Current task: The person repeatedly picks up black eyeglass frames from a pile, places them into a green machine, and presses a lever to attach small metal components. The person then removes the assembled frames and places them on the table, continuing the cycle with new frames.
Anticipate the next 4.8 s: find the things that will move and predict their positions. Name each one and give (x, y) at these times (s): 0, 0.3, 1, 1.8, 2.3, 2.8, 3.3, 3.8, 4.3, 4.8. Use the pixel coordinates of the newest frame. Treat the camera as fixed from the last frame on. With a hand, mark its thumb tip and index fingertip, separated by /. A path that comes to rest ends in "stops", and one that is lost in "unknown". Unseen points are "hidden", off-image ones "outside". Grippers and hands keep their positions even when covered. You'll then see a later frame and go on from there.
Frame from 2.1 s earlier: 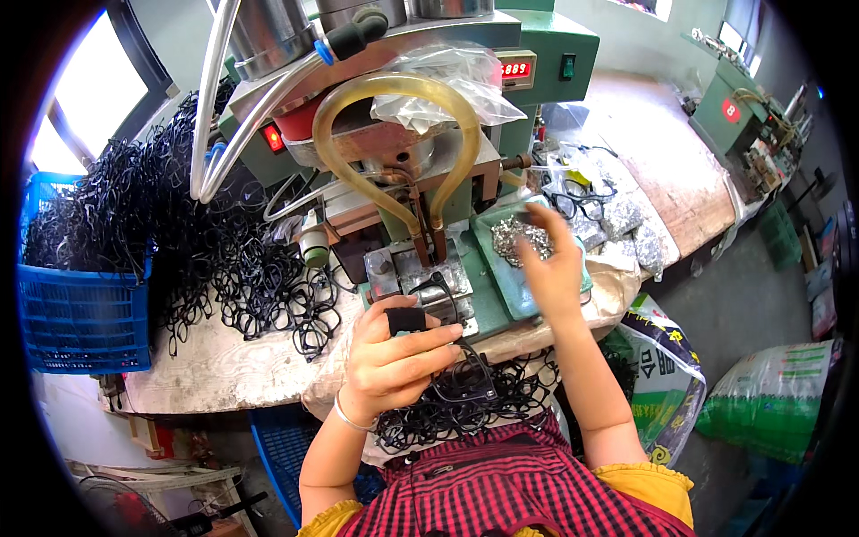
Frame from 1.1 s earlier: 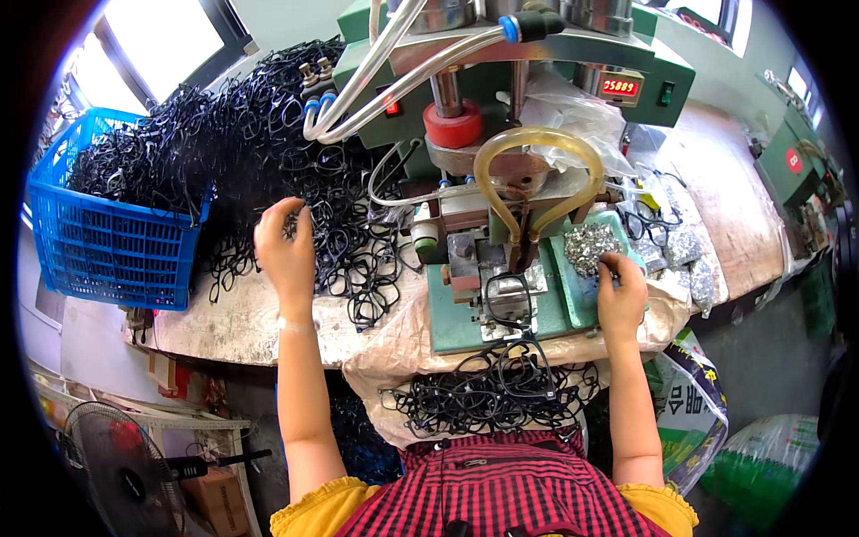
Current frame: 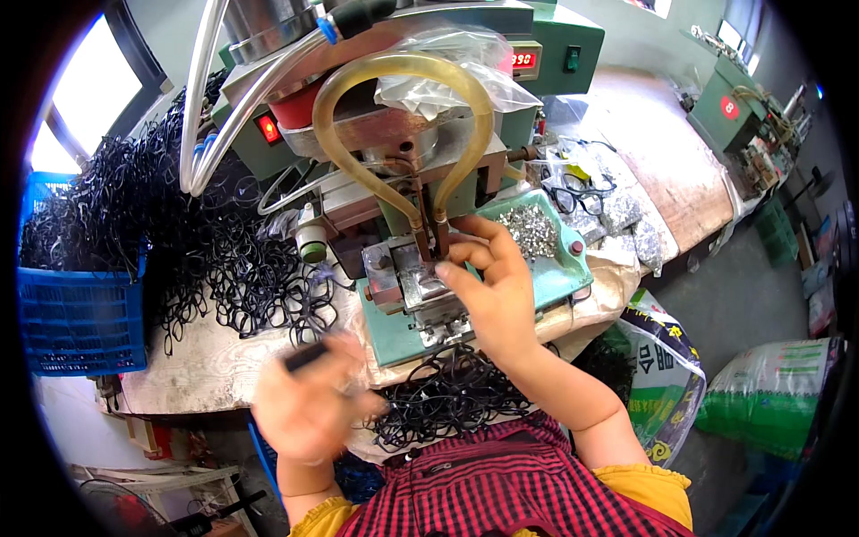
black eyeglass frame: (338, 389) (448, 324) (451, 341) (451, 341) (451, 341) hidden hidden hidden hidden hidden
black eyeglass frame: hidden hidden hidden (281, 291) (300, 323) (457, 339) (447, 342) (447, 342) (447, 342) hidden
black eyeglass frame: hidden hidden hidden hidden hidden hidden hidden (294, 278) (290, 276) (301, 403)
left hand: (371, 375)/(344, 385) (493, 388)/(473, 385) (236, 393)/(233, 381) (286, 271)/(280, 272) (263, 328)/(264, 317) (433, 362)/(458, 344) (392, 387)/(379, 371) (297, 261)/(290, 256) (298, 267)/(291, 264) (307, 384)/(297, 386)
right hand: (439, 270)/(454, 224) (518, 240)/(517, 221) (542, 259)/(546, 258) (520, 278)/(521, 268) (442, 265)/(457, 220) (549, 245)/(552, 224) (527, 264)/(534, 263) (533, 242)/(533, 236) (492, 269)/(492, 248) (440, 270)/(452, 222)

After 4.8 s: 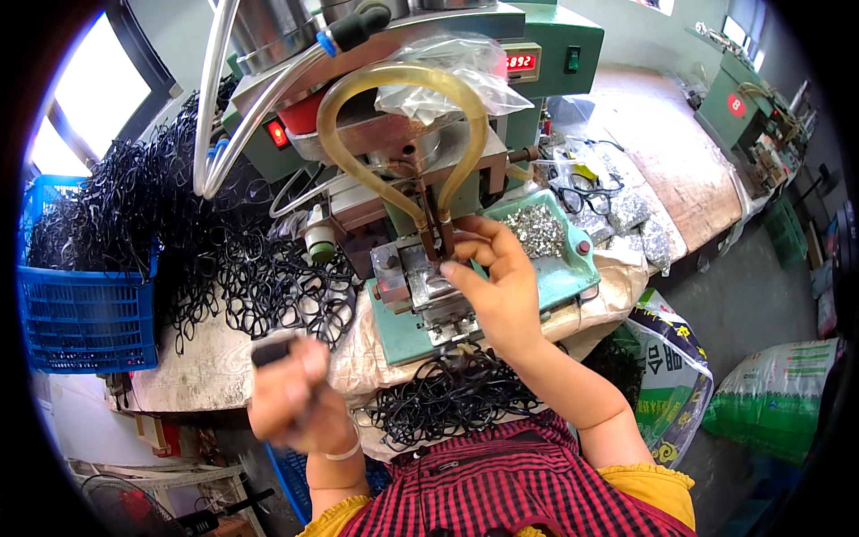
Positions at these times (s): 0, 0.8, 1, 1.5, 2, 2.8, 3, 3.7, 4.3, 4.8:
black eyeglass frame: (309, 396) (454, 338) (458, 337) (458, 337) (458, 337) hidden hidden hidden hidden hidden
black eyeglass frame: hidden hidden hidden (310, 267) (302, 308) (461, 338) stops
black eyeglass frame: hidden hidden hidden hidden hidden hidden hidden hidden (297, 289) (306, 311)
left hand: (315, 379)/(305, 380) (435, 360)/(443, 348) (312, 341)/(304, 328) (315, 263)/(307, 265) (294, 294)/(293, 295) (455, 351)/(467, 337) (456, 351)/(468, 337) (335, 357)/(325, 334) (303, 278)/(293, 279) (276, 307)/(269, 300)
right hand: (446, 269)/(459, 223) (511, 231)/(516, 229) (550, 250)/(556, 247) (550, 259)/(549, 254) (462, 263)/(470, 232) (532, 250)/(536, 236) (531, 237)/(536, 231) (498, 182)/(495, 174) (536, 261)/(537, 251) (451, 263)/(467, 222)

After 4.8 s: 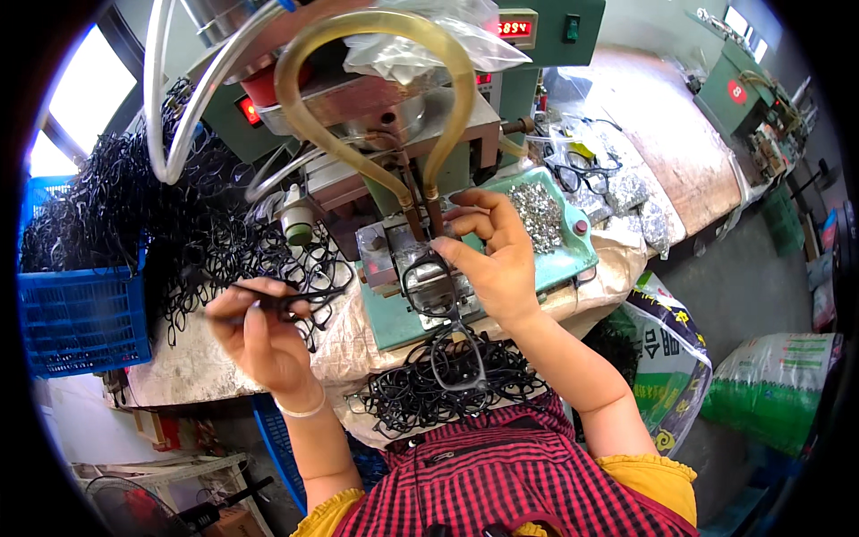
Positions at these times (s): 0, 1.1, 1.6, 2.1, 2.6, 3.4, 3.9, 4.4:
black eyeglass frame: (289, 298) (451, 320) (451, 322) (451, 322) (451, 322) hidden hidden hidden
black eyeglass frame: hidden hidden hidden (314, 314) (315, 312) (453, 317) (461, 321) (461, 321)
left hand: (257, 295)/(250, 288) (446, 356)/(442, 336) (265, 287)/(259, 280) (305, 292)/(300, 291) (296, 310)/(308, 317) (494, 368)/(459, 360) (240, 352)/(231, 344) (310, 299)/(307, 291)
right hand: (440, 244)/(457, 200) (524, 226)/(528, 220) (525, 215)/(524, 209) (557, 262)/(557, 253) (444, 246)/(462, 198) (516, 207)/(521, 203) (554, 233)/(560, 225) (553, 221)/(552, 210)

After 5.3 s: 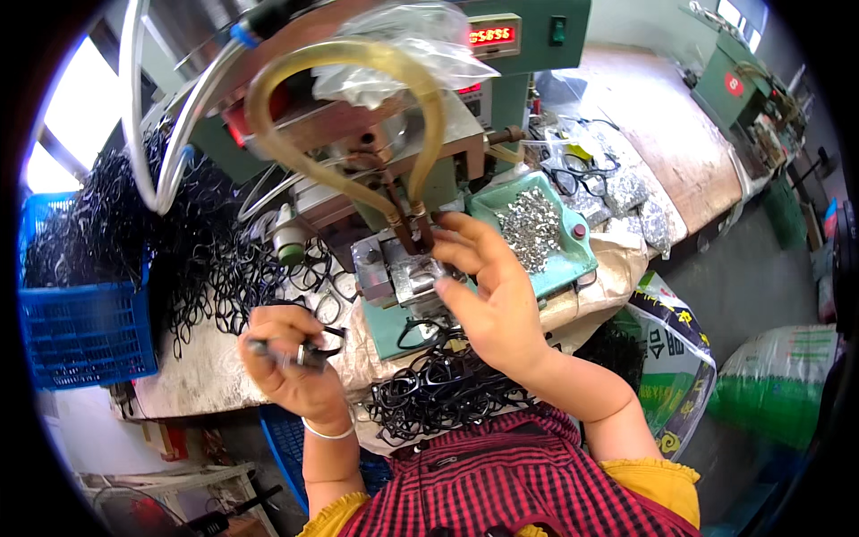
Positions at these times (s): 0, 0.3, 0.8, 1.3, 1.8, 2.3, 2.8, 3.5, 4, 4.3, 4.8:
black eyeglass frame: (306, 349) (443, 335) (449, 332) (448, 334) (448, 334) (448, 334) hidden hidden hidden hidden hidden
black eyeglass frame: hidden hidden hidden hidden (293, 334) (284, 327) (443, 341) (445, 334) stops
black eyeglass frame: hidden hidden hidden hidden hidden hidden hidden hidden hidden (279, 294) (297, 299)
left hand: (282, 338)/(294, 336) (454, 357)/(454, 344) (453, 335)/(460, 322) (259, 366)/(254, 362) (291, 317)/(289, 334) (263, 303)/(266, 310) (428, 346)/(433, 342) (382, 387)/(365, 371) (297, 261)/(283, 271) (278, 287)/(273, 282) (280, 300)/(283, 291)
right hand: (438, 278)/(443, 217) (523, 239)/(529, 230) (515, 212)/(516, 203) (525, 198)/(522, 193) (547, 260)/(547, 250) (443, 256)/(454, 213) (469, 257)/(464, 214) (529, 235)/(531, 230) (512, 223)/(514, 217) (568, 270)/(567, 261) (441, 255)/(454, 210)

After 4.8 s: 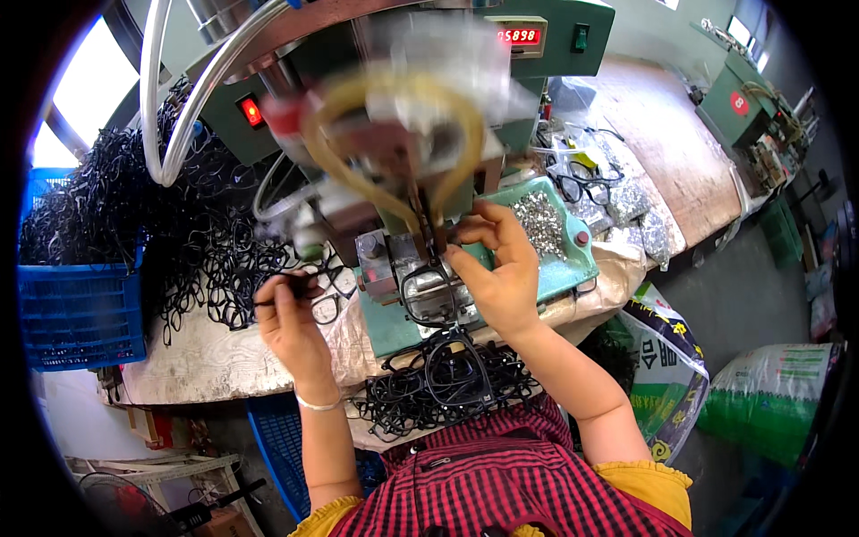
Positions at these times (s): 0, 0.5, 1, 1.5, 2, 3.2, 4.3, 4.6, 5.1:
black eyeglass frame: (295, 289) (452, 336) (464, 339) (460, 332) (460, 332) hidden hidden hidden hidden
black eyeglass frame: hidden (303, 321) (303, 321) (303, 321) (285, 320) (455, 331) stops
black eyeglass frame: hidden hidden hidden hidden hidden hidden (319, 279) (294, 297) (303, 292)
left hand: (280, 289)/(283, 279) (449, 349)/(453, 333) (461, 353)/(461, 333) (283, 310)/(273, 292) (277, 320)/(278, 303) (450, 352)/(463, 337) (321, 260)/(314, 262) (283, 283)/(281, 287) (276, 291)/(274, 274)
right hand: (449, 252)/(465, 209) (514, 232)/(520, 193) (538, 267)/(543, 265) (534, 235)/(538, 231) (576, 262)/(575, 254) (565, 223)/(573, 198) (550, 251)/(550, 245) (551, 279)/(552, 269) (449, 253)/(465, 210)

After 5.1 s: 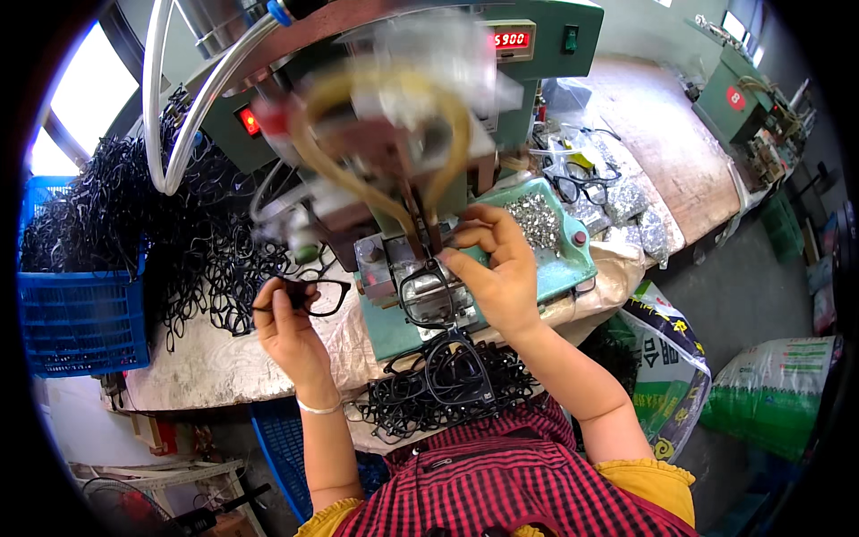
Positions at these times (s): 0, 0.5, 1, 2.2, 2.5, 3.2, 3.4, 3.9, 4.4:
black eyeglass frame: (303, 297) (455, 335) (456, 337) (448, 332) hidden hidden hidden hidden hidden
black eyeglass frame: hidden hidden hidden (322, 307) (304, 299) (453, 337) (454, 336) stops
black eyeglass frame: hidden hidden hidden hidden hidden (300, 282) (300, 282) (300, 282) (294, 315)
left hand: (277, 296)/(274, 279) (449, 349)/(457, 337) (458, 368)/(456, 340) (305, 296)/(305, 294) (262, 309)/(267, 291) (448, 353)/(458, 336) (449, 374)/(447, 349) (306, 304)/(297, 291) (293, 305)/(299, 311)
right hand: (445, 255)/(461, 213) (535, 220)/(548, 181) (565, 255)/(571, 251) (451, 250)/(462, 217) (435, 261)/(450, 211) (550, 266)/(553, 257) (541, 265)/(546, 259) (522, 252)/(523, 243) (516, 275)/(514, 262)

